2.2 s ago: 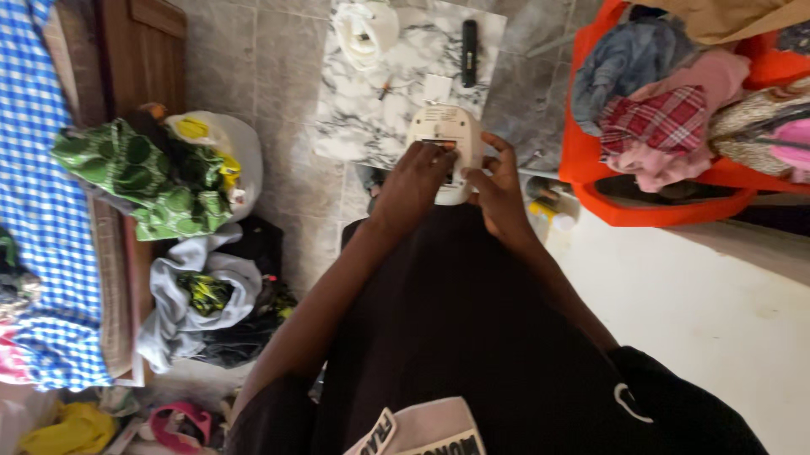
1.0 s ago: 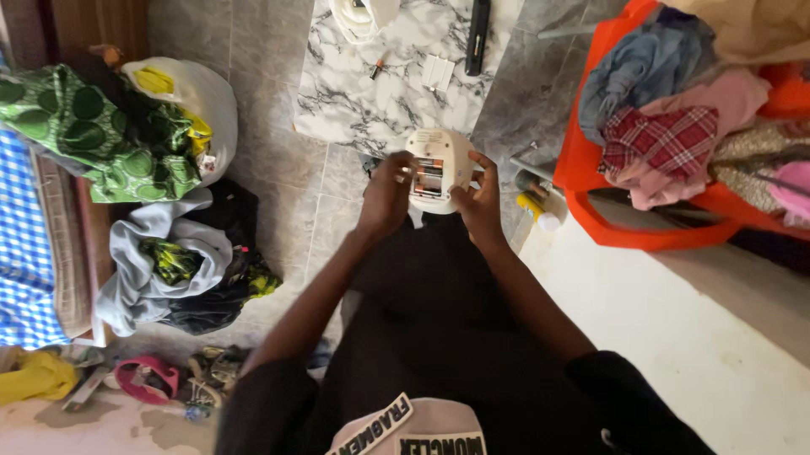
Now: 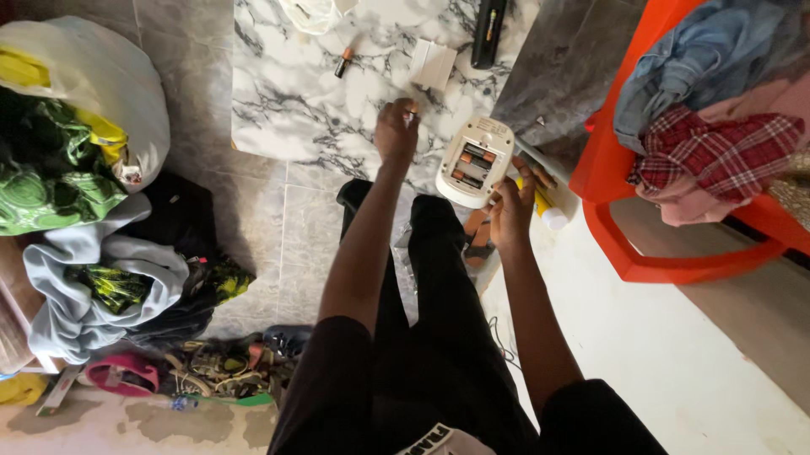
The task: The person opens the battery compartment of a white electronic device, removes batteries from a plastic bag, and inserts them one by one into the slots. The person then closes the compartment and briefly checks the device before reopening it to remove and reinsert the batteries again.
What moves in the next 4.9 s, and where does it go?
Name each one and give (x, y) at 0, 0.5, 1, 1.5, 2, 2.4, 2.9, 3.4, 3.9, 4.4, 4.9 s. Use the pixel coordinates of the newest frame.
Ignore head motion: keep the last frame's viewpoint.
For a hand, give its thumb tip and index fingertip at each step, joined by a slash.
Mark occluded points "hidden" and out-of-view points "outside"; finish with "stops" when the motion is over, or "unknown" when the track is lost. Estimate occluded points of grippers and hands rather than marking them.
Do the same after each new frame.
white electronic device: (475, 162) (492, 138) (497, 140) (468, 145) (422, 176) (421, 186) (479, 162) (528, 146) (526, 140) (474, 160) (452, 169)
black and copper AA battery: (410, 116) (435, 63) (441, 68) (466, 73) stops
black and copper AA battery: (467, 179) (485, 155) (493, 158) (473, 174) (433, 227) (421, 236) (400, 134) (471, 78) (484, 75) stops
black and copper AA battery: (476, 161) (491, 139) (498, 140) (468, 149) (472, 155) (476, 159) (480, 165) (532, 147) (531, 141) (479, 163) (462, 174)
black and copper AA battery: (480, 152) (496, 130) (501, 130) (467, 137) (473, 143) (477, 148) (483, 153) (534, 139) (531, 132) (478, 151) (458, 161)
left hand: (417, 119)/(412, 104) (439, 68)/(433, 54) (450, 76)/(439, 54) (449, 170)/(449, 162) (430, 227)/(429, 200) (424, 229)/(423, 208) (405, 130)/(405, 117) (458, 89)/(455, 70) (465, 65)/(455, 62) (481, 184)/(487, 155) (456, 188)/(458, 175)
right hand: (499, 185)/(516, 161) (515, 161)/(535, 135) (519, 161)/(538, 137) (498, 167)/(508, 130) (455, 197)/(461, 149) (451, 209)/(460, 165) (507, 187)/(520, 153) (556, 169)/(567, 140) (554, 163)/(564, 133) (504, 186)/(513, 147) (488, 190)/(492, 151)

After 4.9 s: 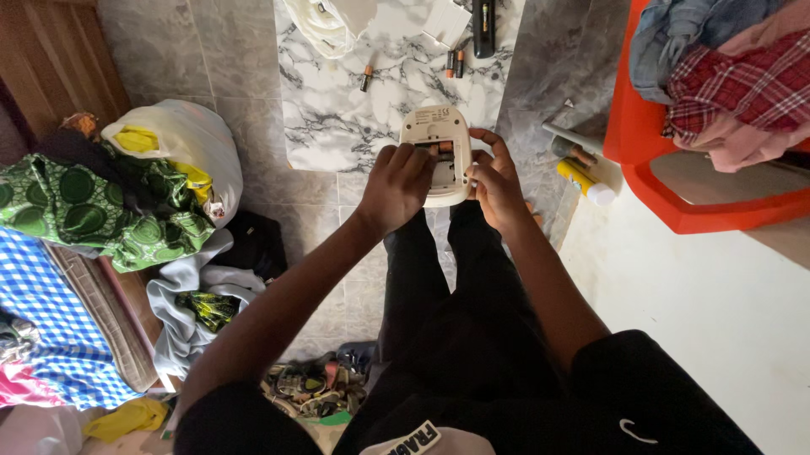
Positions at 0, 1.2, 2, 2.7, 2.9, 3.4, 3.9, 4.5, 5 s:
white electronic device: (435, 155) (524, 120) (487, 121) (444, 135) (443, 127) (450, 128) (469, 116) (481, 108) (518, 98)
black and copper AA battery: (442, 157) (450, 75) (447, 62) stops
black and copper AA battery: (439, 147) (526, 110) (489, 112) (444, 126) (444, 118) (457, 111) (469, 104) (477, 97) (435, 93)
left hand: (433, 170)/(431, 156) (449, 80)/(443, 79) (485, 127)/(483, 103) (428, 143)/(435, 125) (433, 133)/(435, 118) (448, 137)/(452, 102) (456, 123)/(466, 98) (470, 108)/(473, 94) (438, 90)/(437, 85)
right hand: (472, 169)/(473, 131) (555, 138)/(564, 106) (520, 136)/(526, 100) (468, 155)/(478, 110) (465, 147)/(479, 108) (469, 147)/(483, 108) (489, 134)/(504, 100) (488, 129)/(510, 91) (534, 120)/(559, 85)

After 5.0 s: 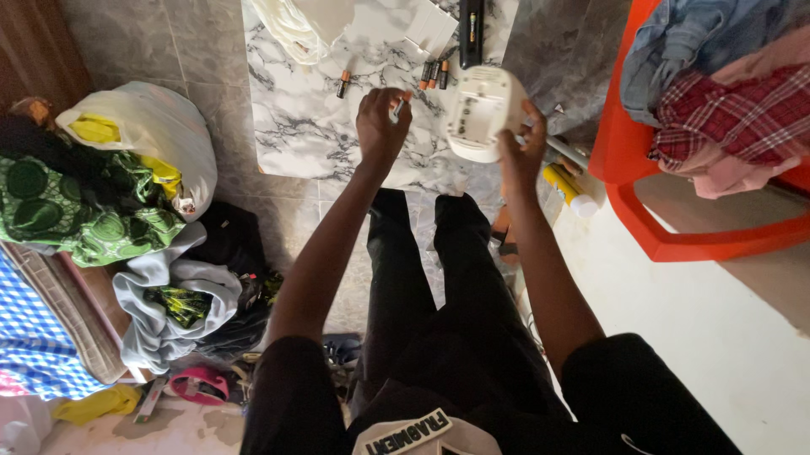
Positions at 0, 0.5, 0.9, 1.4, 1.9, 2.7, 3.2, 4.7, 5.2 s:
white electronic device: (485, 114) (507, 146) (474, 145) (325, 183) (269, 184) (257, 181) (242, 253) (311, 385) (323, 391)
black and copper AA battery: (400, 105) (422, 72) (381, 65) stops
black and copper AA battery: (343, 83) (343, 83) (343, 83) (343, 83) (340, 61) (334, 139) (313, 263) (372, 408) (355, 449)
left hand: (403, 102)/(402, 96) (424, 74)/(421, 64) (418, 89)/(415, 86) (280, 174)/(295, 150) (215, 179)/(240, 158) (202, 172)/(224, 150) (156, 247)/(199, 206) (188, 434)/(243, 304) (190, 417)/(272, 315)
right hand: (501, 138)/(527, 102) (529, 165)/(548, 139) (500, 165)/(514, 129) (360, 190)/(351, 147) (338, 81)/(334, 66) (327, 132)/(330, 117) (324, 277)/(307, 244) (404, 436)/(397, 444) outside

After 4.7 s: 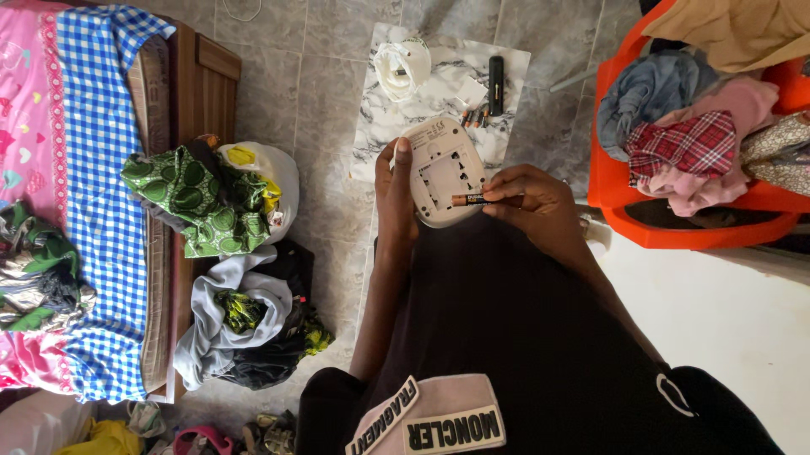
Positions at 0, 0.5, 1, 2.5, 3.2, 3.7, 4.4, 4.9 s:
white electronic device: (442, 171) (448, 173) (451, 173) (381, 172) (327, 164) (332, 169) (322, 165) (352, 185)
black and copper AA battery: (470, 200) (464, 207) (463, 199) (397, 198) (346, 188) (345, 192) (337, 190) (366, 211)
black and copper AA battery: hidden hidden hidden hidden hidden hidden (373, 113) (383, 159)
left hand: (402, 144)/(406, 140) (401, 141)/(424, 141) (406, 141)/(417, 139) (331, 148)/(354, 146) (297, 145)/(308, 155) (299, 149)/(321, 160) (282, 144)/(307, 157) (308, 153)/(334, 159)
right hand: (489, 210)/(489, 197) (488, 214)/(484, 208) (482, 211)/(482, 206) (393, 188)/(398, 144) (346, 175)/(349, 144) (389, 98)/(383, 86) (377, 110)/(383, 105) (405, 149)/(401, 142)

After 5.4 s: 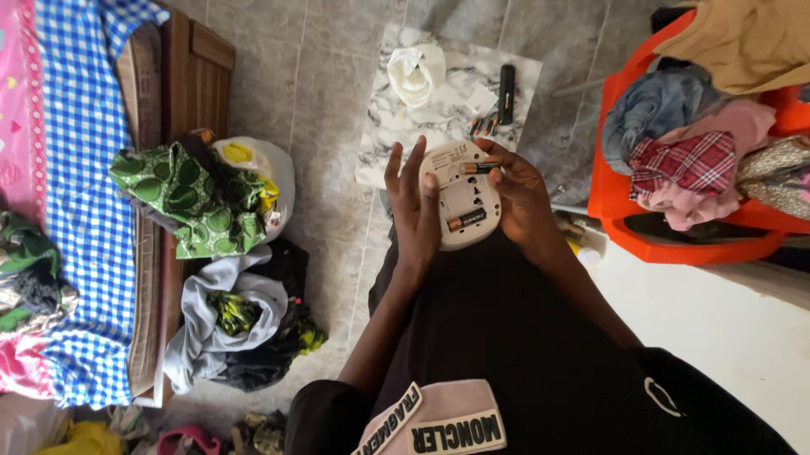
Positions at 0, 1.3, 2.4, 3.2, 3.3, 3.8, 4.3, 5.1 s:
white electronic device: (459, 195) (498, 186) (489, 183) (487, 186) (487, 186) (489, 176) (426, 196) (388, 189)
black and copper AA battery: (466, 220) (499, 208) (491, 209) (488, 213) (491, 213) (490, 202) (431, 218) (394, 204)
black and copper AA battery: (480, 167) (495, 188) (507, 208) (500, 210) (502, 210) (493, 189) (428, 209) (391, 198)
left hand: (430, 175)/(417, 141) (503, 194)/(489, 158) (489, 217)/(501, 203) (480, 218)/(491, 207) (481, 220)/(490, 208) (482, 219)/(472, 177) (430, 220)/(396, 172) (386, 198)/(363, 180)
right hand: (491, 173)/(486, 155) (523, 172)/(515, 148) (524, 170)/(518, 143) (523, 175)/(519, 141) (524, 175)/(520, 141) (526, 165)/(518, 134) (449, 186)/(449, 156) (419, 95)/(416, 83)

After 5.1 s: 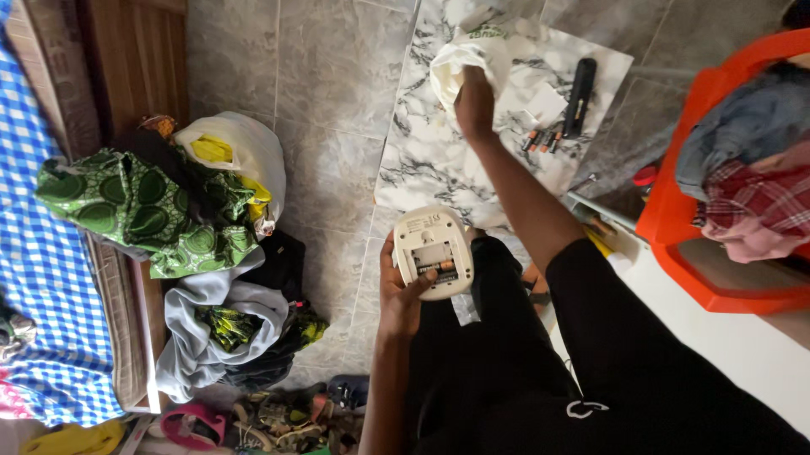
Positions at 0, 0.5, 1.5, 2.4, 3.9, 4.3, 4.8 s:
white electronic device: (433, 253) (413, 238) (439, 251) (571, 373) (623, 453) (618, 448) (616, 445)
black and copper AA battery: (442, 277) (421, 263) (446, 275) (571, 402) outside outside outside
black and copper AA battery: (437, 267) (418, 253) (442, 264) (570, 390) outside outside outside
black and copper AA battery: hidden hidden (484, 77) (662, 419) outside outside outside
small white plastic bag: (466, 66) (478, 80) (483, 75) stops
left hand: (434, 275)/(397, 230) (416, 262)/(383, 220) (440, 273)/(405, 224) (579, 405)/(520, 324) outside/(553, 383) outside/(550, 379) outside/(552, 377)
right hand: (463, 80)/(461, 63) (478, 46)/(487, 45) (487, 86)/(481, 74) (686, 440)/(679, 408) outside outside outside

